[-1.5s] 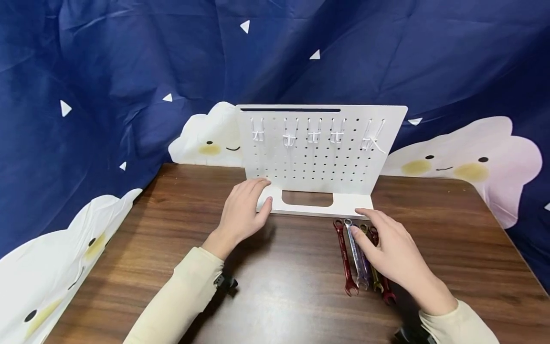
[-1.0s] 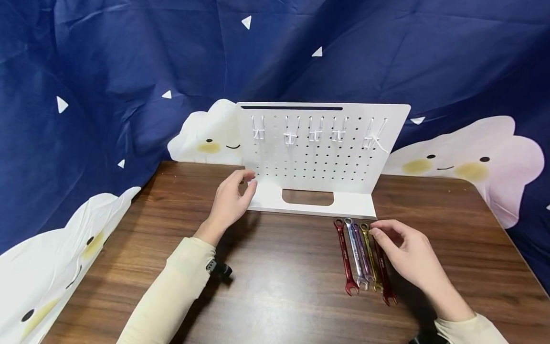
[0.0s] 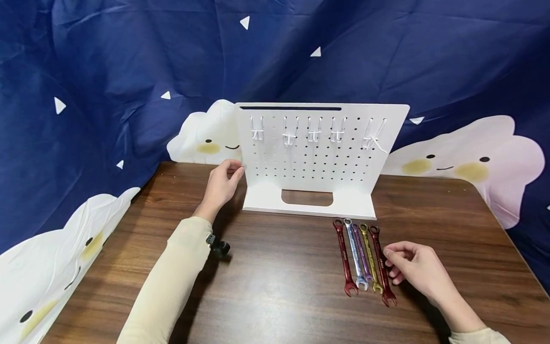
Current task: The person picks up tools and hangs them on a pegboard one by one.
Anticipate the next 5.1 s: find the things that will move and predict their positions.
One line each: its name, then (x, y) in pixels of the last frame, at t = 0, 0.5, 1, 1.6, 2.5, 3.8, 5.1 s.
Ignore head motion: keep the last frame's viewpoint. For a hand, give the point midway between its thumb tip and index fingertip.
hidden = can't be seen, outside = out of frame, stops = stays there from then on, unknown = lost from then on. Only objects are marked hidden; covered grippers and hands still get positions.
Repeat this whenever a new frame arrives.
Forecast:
red combination wrench: (382, 265) (382, 265) (383, 266) (391, 265) (386, 247) (344, 217) (309, 203)
right hand: (389, 251) (384, 254) (383, 258) (390, 253) (385, 236) (346, 209) (312, 196)

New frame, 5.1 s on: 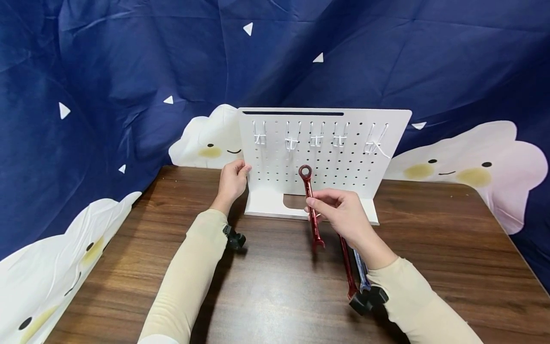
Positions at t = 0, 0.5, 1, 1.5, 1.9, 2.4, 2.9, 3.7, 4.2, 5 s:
red combination wrench: (312, 207) (300, 198) (290, 190) (281, 185) (274, 179) (268, 177) (263, 174) (263, 164) (261, 159) (261, 159)
right hand: (314, 200) (302, 192) (291, 183) (282, 175) (274, 171) (270, 168) (266, 166) (268, 160) (271, 161) (296, 170)

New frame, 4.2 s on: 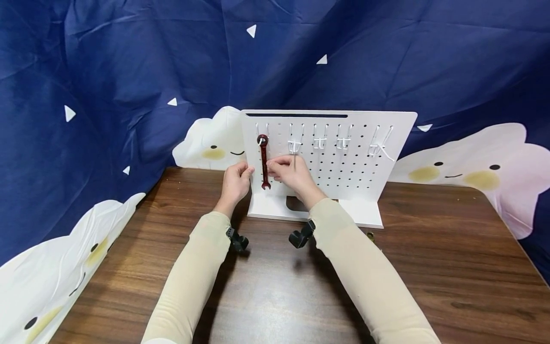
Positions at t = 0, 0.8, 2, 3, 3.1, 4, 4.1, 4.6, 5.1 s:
right hand: (274, 163) (299, 172) (336, 200) (363, 224) (365, 227) (378, 252) (378, 255) (384, 266) (383, 270)

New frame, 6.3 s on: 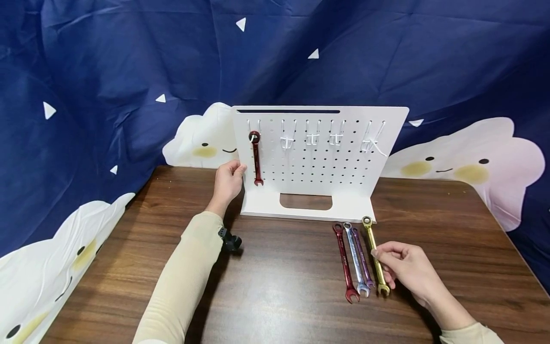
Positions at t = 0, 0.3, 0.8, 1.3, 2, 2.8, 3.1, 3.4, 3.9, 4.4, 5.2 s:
gold combination wrench: (375, 256) (370, 252) (359, 246) (350, 234) (334, 211) (317, 198) (307, 194) (301, 189) (294, 188) (293, 183) (288, 170)
right hand: (378, 253) (372, 250) (362, 242) (353, 231) (337, 211) (321, 197) (312, 194) (305, 191) (299, 188) (298, 184) (293, 172)

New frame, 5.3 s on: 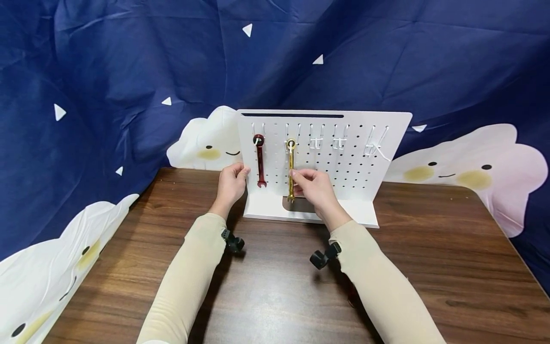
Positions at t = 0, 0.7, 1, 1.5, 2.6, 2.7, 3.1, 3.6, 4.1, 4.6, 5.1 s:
right hand: (296, 174) (302, 172) (312, 177) (324, 191) (365, 223) (365, 226) (368, 244) (370, 259) (371, 264) (371, 263) (370, 256)

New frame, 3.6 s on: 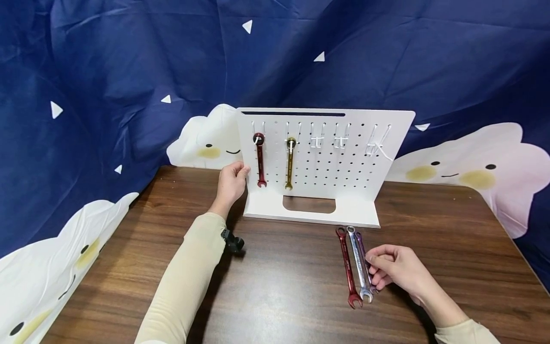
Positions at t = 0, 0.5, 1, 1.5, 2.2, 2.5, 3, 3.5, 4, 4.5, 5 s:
purple combination wrench: (366, 263) (366, 263) (369, 262) (368, 257) (361, 245) (360, 241) (354, 232) (343, 219) (337, 206) (332, 197) (327, 188)
right hand: (371, 260) (372, 265) (372, 263) (372, 256) (364, 245) (363, 241) (357, 232) (347, 221) (341, 208) (336, 199) (331, 190)

